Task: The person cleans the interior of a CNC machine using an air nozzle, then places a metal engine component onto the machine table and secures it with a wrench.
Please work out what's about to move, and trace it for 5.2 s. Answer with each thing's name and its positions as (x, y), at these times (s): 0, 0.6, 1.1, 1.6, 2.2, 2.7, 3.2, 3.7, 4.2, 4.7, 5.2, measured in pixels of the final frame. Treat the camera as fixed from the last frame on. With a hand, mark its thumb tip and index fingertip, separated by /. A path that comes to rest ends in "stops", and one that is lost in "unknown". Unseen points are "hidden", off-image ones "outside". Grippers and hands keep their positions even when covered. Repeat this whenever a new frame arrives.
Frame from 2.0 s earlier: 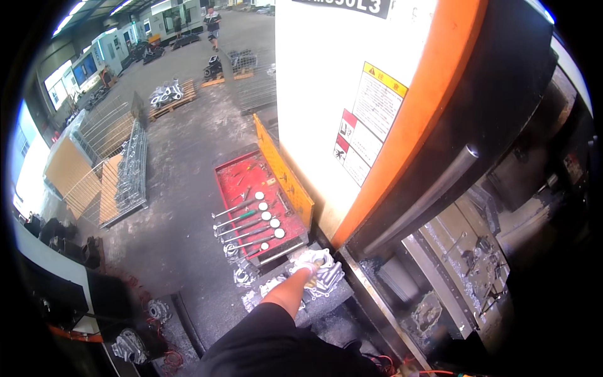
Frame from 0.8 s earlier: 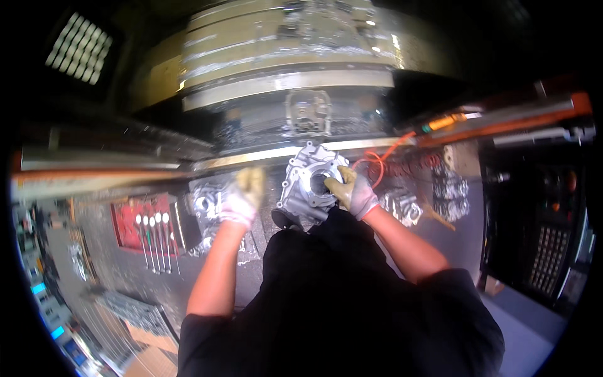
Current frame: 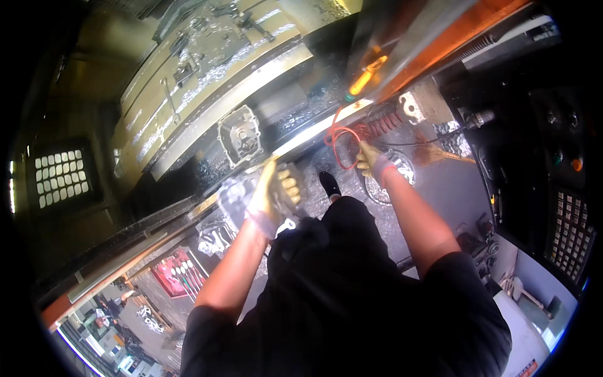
silver cast metal engine housing: (256, 196) (240, 206) (214, 249) (225, 266) (220, 277) (225, 274) (214, 251) (211, 272) (248, 311) (268, 310) (272, 308)
orange air blow gun with hose: (367, 74) (367, 74) (283, 154) (230, 280) (238, 210) (280, 172) (273, 107) (249, 80) (239, 103) (253, 123) (250, 165)
left hand: (269, 160)/(286, 173) (225, 211)/(245, 201) (211, 244)/(226, 235) (226, 251)/(239, 247) (213, 264)/(228, 261) (214, 262)/(225, 263) (196, 244)/(209, 245) (189, 277)/(198, 275) (230, 316)/(235, 312) (253, 312)/(257, 308) (257, 309)/(261, 305)
right hand: (359, 143)/(359, 147) (345, 115)/(343, 117) (287, 165)/(289, 160) (261, 265)/(249, 240) (256, 203)/(271, 183) (289, 164)/(303, 159) (285, 114)/(295, 115) (263, 93)/(273, 97) (257, 114)/(268, 109) (265, 129)/(282, 119) (264, 160)/(279, 152)

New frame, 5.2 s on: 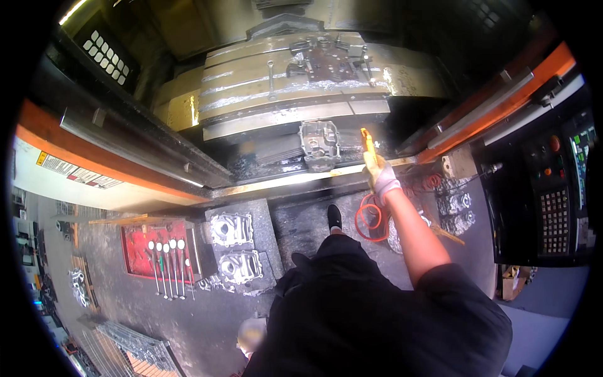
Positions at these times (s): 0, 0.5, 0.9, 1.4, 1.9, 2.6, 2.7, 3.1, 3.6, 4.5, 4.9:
silver cast metal engine housing: (254, 330) (251, 321) (250, 319) (256, 313) (259, 311) (270, 323) (270, 321) (267, 317) (250, 314) hidden hidden
orange air blow gun with hose: (368, 147) (390, 137) (370, 131) (367, 101) (382, 80) (365, 39) (367, 39) (377, 55) (351, 80) (344, 37) (362, 37)
left hand: (236, 326)/(243, 323) (232, 320)/(239, 316) (231, 319)/(239, 314) (234, 320)/(242, 313) (239, 313)/(247, 306) (248, 317)/(255, 307) (249, 316)/(256, 307) (246, 313)/(253, 304) (231, 319)/(236, 310) unknown
right hand: (365, 154)/(366, 159) (386, 142)/(381, 154) (375, 138)/(370, 147) (367, 109)/(363, 118) (387, 82)/(377, 95) (368, 35)/(364, 48) (368, 35)/(365, 48) (380, 53)/(373, 66) (351, 82)/(348, 95) (340, 33)/(342, 48) (360, 34)/(360, 49)

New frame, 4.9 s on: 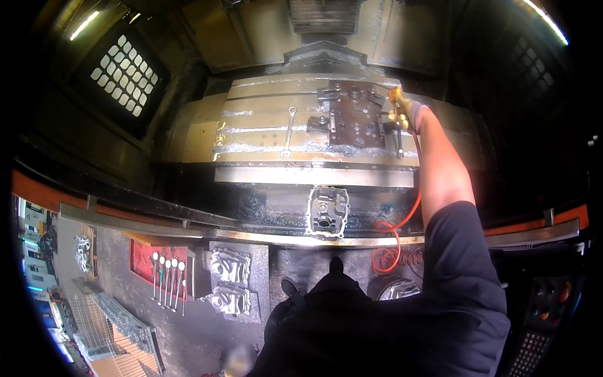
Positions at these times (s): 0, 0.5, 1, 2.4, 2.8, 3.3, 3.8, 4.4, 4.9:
silver cast metal engine housing: hidden hidden hidden (222, 327) (223, 327) (223, 326) (223, 328) (237, 341) (246, 358)
orange air blow gun with hose: (396, 98) (391, 160) (367, 214) (389, 233) (392, 224) (407, 221) (394, 216) (396, 153) (392, 104)
right hand: (394, 94)/(390, 113) (388, 159)/(376, 174) (362, 220)/(360, 223) (389, 248)/(382, 247) (393, 237)/(386, 238) (401, 242)/(399, 236) (394, 230)/(384, 232) (403, 159)/(394, 171) (396, 104)/(389, 119)

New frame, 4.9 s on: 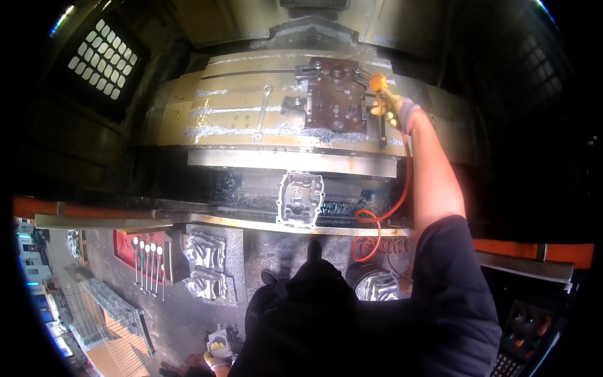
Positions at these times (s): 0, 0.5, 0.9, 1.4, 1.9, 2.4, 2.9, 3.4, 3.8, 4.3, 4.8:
silver cast metal engine housing: (223, 342) (213, 336) (210, 331) (214, 334) (222, 341) (222, 341) (212, 334) (213, 337) (219, 347) (230, 357) (232, 356)
orange air blow gun with hose: (379, 87) (395, 148) (335, 240) (362, 250) (313, 241) (319, 269) (342, 280) (351, 261) (351, 229) (343, 207) (324, 209)
left hand: (205, 349)/(211, 340) (197, 340)/(202, 333) (193, 332)/(201, 327) (199, 335)/(206, 330) (206, 343)/(214, 337) (205, 343)/(213, 338) (193, 333)/(202, 328) (195, 336)/(204, 333) (201, 351)/(208, 347) (214, 362)/(219, 355) (216, 362)/(222, 355)
right hand: (383, 87)/(375, 103) (399, 149)/(384, 164) (342, 251)/(334, 251) (348, 270)/(351, 259) (311, 253)/(319, 256) (317, 284)/(327, 280) (340, 291)/(341, 290) (348, 269)/(350, 275) (349, 236)/(351, 242) (341, 215)/(345, 225) (322, 216)/(328, 225)

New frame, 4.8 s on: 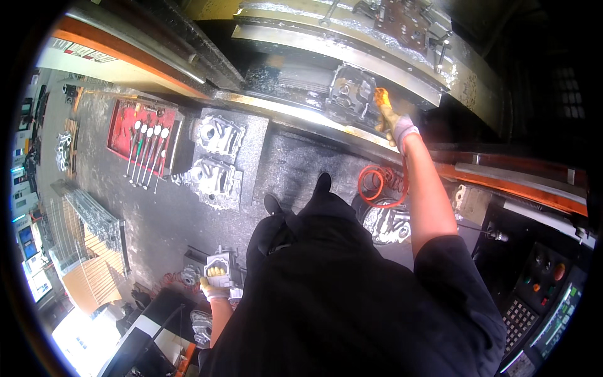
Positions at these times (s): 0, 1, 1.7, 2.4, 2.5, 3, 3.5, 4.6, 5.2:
silver cast metal engine housing: (221, 270) (212, 255) (210, 221) (190, 223) (185, 219) (185, 225) (179, 219) (183, 214) (218, 177)
orange air blow gun with hose: (383, 101) (367, 164) (419, 188) (333, 199) (336, 186) (334, 194) (310, 206) (327, 182) (381, 176)
left hand: (202, 277)/(210, 269) (192, 256)/(204, 249) (184, 213)/(203, 212) (166, 237)/(176, 241) (166, 230)/(181, 236) (159, 231)/(173, 225) (146, 226)/(165, 222) (163, 215)/(180, 218) (196, 167)/(200, 175)
right hand: (381, 106)/(380, 120) (371, 166)/(369, 180) (406, 191)/(398, 197) (341, 194)/(335, 179) (347, 179)/(339, 146) (345, 193)/(344, 195) (318, 202)/(326, 209) (326, 193)/(332, 197) (368, 190)/(366, 192)

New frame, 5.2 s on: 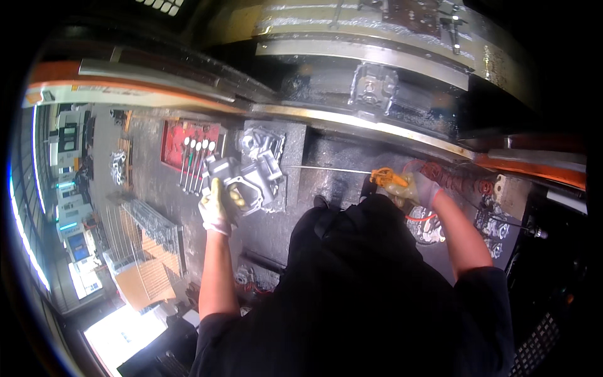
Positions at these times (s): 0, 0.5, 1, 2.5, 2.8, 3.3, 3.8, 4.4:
silver cast metal engine housing: (241, 186) (275, 132) (292, 60) (318, 56) (317, 45) outside outside outside
orange air blow gun with hose: (388, 177) (464, 153) (513, 142) (502, 112) (502, 112) hidden hidden hidden
left hand: (220, 178)/(227, 185) (232, 119)/(252, 126) (234, 59)/(262, 64) (322, 76)/(321, 77) (320, 56)/(318, 47) outside outside outside
right hand: (387, 192)/(389, 195) (439, 173)/(436, 165) (494, 159)/(503, 147) (323, 78)/(328, 85) (330, 75)/(335, 71) (407, 5)/(411, 3) outside outside

